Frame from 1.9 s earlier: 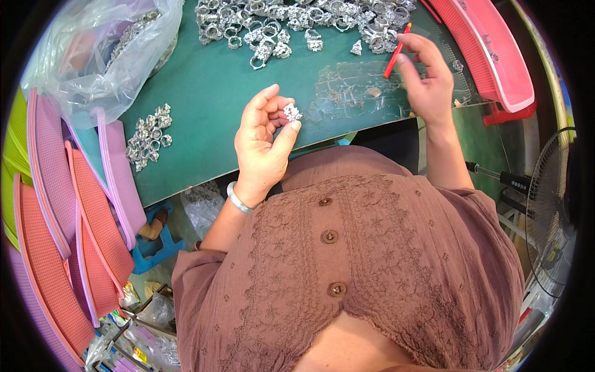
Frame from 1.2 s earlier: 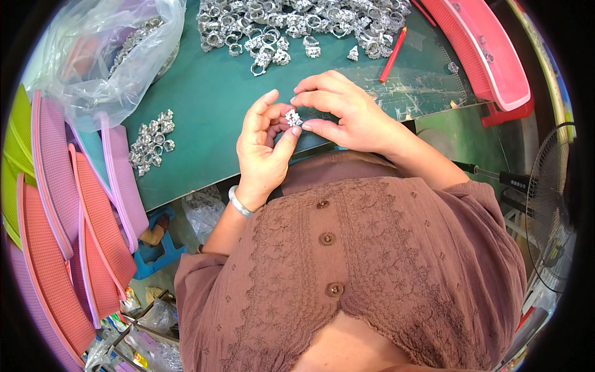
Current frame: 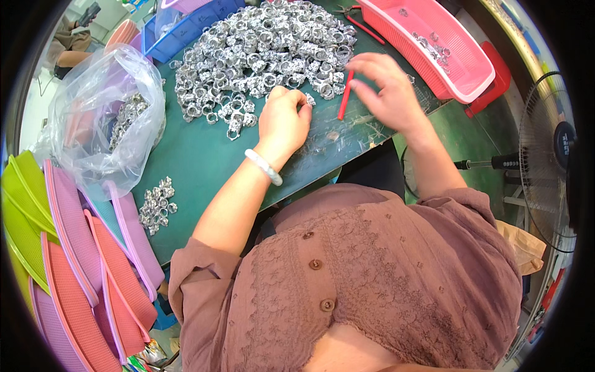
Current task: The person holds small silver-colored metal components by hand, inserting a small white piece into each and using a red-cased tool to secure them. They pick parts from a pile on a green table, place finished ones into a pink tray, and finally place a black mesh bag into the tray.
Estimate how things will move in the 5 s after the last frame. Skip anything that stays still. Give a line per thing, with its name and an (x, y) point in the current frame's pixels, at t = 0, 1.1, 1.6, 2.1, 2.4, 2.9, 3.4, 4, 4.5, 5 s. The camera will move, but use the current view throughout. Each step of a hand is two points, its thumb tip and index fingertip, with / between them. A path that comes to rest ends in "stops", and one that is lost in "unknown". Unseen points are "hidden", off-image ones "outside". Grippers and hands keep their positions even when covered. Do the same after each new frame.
silver ornate ring: (310, 100) (267, 156) (269, 155) (268, 156) (266, 161) (260, 164) (253, 169) (245, 175) (254, 187) (254, 186)
silver ornate ring: (272, 110) (272, 110) (272, 110) (272, 110) (272, 110) (272, 110) (271, 112) (265, 150) stops
left hand: (307, 107)/(299, 99) (263, 164)/(269, 156) (266, 163)/(271, 156) (266, 163)/(269, 157) (262, 162)/(264, 154) (276, 169)/(245, 140) (261, 169)/(263, 152) (264, 159)/(262, 153) (257, 158)/(262, 156) unknown
right hand: (357, 83)/(354, 67) (277, 162)/(265, 149) (277, 162)/(269, 149) (277, 162)/(268, 147) (279, 165)/(265, 150) (288, 151)/(270, 132) (282, 113)/(272, 103) (265, 142)/(268, 146) (276, 162)/(260, 148) (274, 158)/(257, 146)

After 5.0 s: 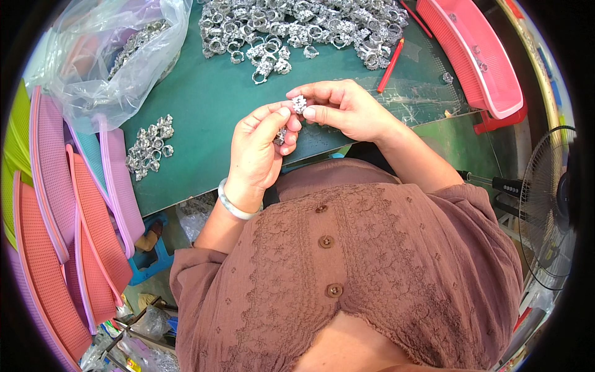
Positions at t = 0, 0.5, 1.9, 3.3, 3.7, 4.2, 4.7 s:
silver ornate ring: (280, 137) (280, 137) (276, 126) (280, 136) (260, 126) hidden hidden
silver ornate ring: (311, 52) (311, 52) (311, 52) (293, 85) (282, 99) (199, 116) hidden
right hand: (306, 112)/(287, 96) (307, 113)/(288, 97) (315, 115)/(292, 80) (306, 90)/(303, 86) (298, 104)/(293, 101) (305, 82)/(297, 70) (297, 63)/(291, 57)

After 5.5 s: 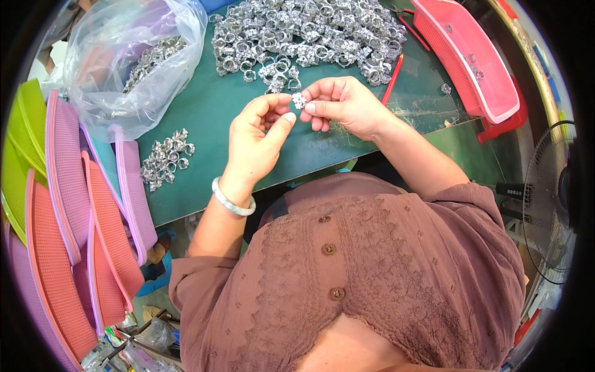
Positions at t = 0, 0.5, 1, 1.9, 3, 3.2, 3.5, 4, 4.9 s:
silver ornate ring: (298, 100) (298, 107) (300, 112) (301, 113) (302, 114) (302, 114) (303, 114) (304, 115) (303, 121)
left hand: (289, 116)/(288, 99) (295, 119)/(291, 103) (296, 119)/(293, 108) (296, 120)/(294, 111) (299, 122)/(299, 105) (299, 123)/(299, 107) (300, 123)/(300, 111) (300, 122)/(300, 113) (306, 128)/(302, 107)
right hand: (307, 106)/(302, 103) (305, 113)/(301, 113) (307, 114)/(302, 117) (307, 117)/(302, 119) (309, 121)/(303, 120) (309, 121)/(302, 119) (308, 121)/(303, 122) (311, 118)/(306, 121) (312, 128)/(311, 112)

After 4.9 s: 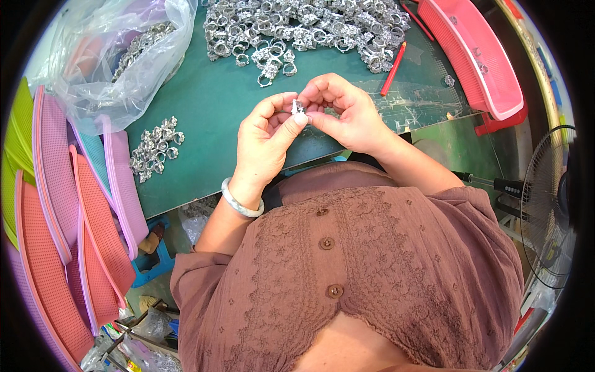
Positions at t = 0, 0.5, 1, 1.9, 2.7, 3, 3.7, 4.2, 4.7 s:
silver ornate ring: (297, 109) (271, 117) hidden hidden hidden hidden hidden hidden hidden
silver ornate ring: (289, 69) (289, 69) (287, 83) (282, 103) hidden hidden hidden hidden hidden
silver ornate ring: (271, 70) (271, 70) (271, 70) (271, 70) (272, 72) (283, 85) (297, 92) (300, 94) (303, 94)
left hand: (301, 116)/(297, 93) (280, 116)/(284, 101) (280, 109)/(281, 101) (276, 109)/(278, 106) (205, 118)/(202, 115) (278, 101)/(279, 93) (293, 104)/(293, 100) (296, 106)/(296, 104) (297, 108)/(298, 103)
right hand: (308, 116)/(306, 99) (312, 89)/(302, 76) (295, 85)/(295, 85) (295, 108)/(289, 104) (286, 74)/(274, 62) (294, 94)/(280, 69) (303, 105)/(293, 82) (306, 105)/(297, 88) (308, 107)/(299, 88)

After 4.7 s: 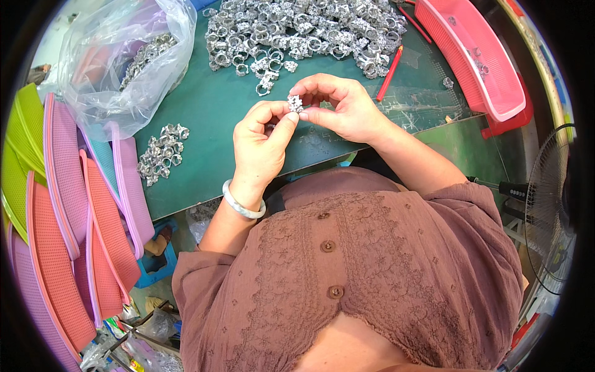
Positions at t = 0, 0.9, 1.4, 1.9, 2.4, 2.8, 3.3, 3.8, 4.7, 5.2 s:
red pencil: (390, 73) (390, 73) (390, 73) (390, 73) (390, 73) (390, 73) (390, 73) (390, 73) (388, 79) (414, 67)
silver ornate ring: hidden hidden hidden hidden (278, 142) (266, 144) hidden hidden hidden hidden
silver ornate ring: (295, 103) (297, 104) (297, 104) (297, 108) (273, 116) hidden hidden hidden hidden hidden
silver ornate ring: (267, 81) (267, 81) (267, 81) (267, 81) (267, 81) (265, 83) (280, 105) (284, 110) (295, 121) (300, 125)
left hand: (293, 116)/(293, 111) (294, 116)/(294, 110) (291, 113)/(293, 113) (296, 116)/(297, 109) (281, 127)/(275, 103) (262, 121)/(271, 115) (274, 113)/(276, 107) (280, 116)/(284, 110) (289, 124)/(293, 124) (294, 127)/(299, 126)
right hand: (303, 114)/(294, 97) (303, 116)/(296, 98) (306, 116)/(297, 98) (309, 119)/(295, 85) (306, 107)/(294, 82) (278, 85)/(264, 76) (287, 114)/(281, 97) (293, 119)/(286, 103) (406, 73)/(399, 67) (396, 79)/(402, 71)

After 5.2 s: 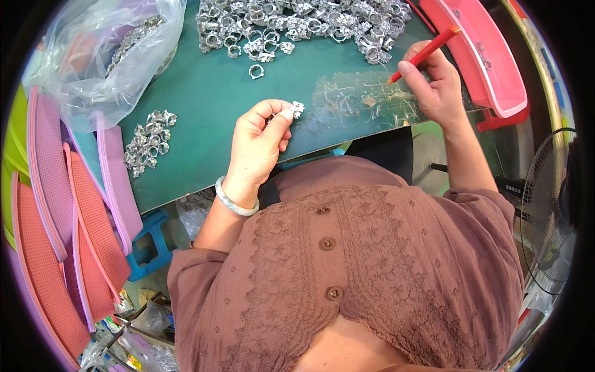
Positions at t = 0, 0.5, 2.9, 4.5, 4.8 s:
red pencil: (424, 54) (360, 90) (358, 92) (362, 86) (364, 82)
right hand: (401, 65)/(407, 58) (326, 101)/(330, 96) (323, 102)/(328, 102) (332, 89)/(333, 89) (337, 81)/(331, 80)

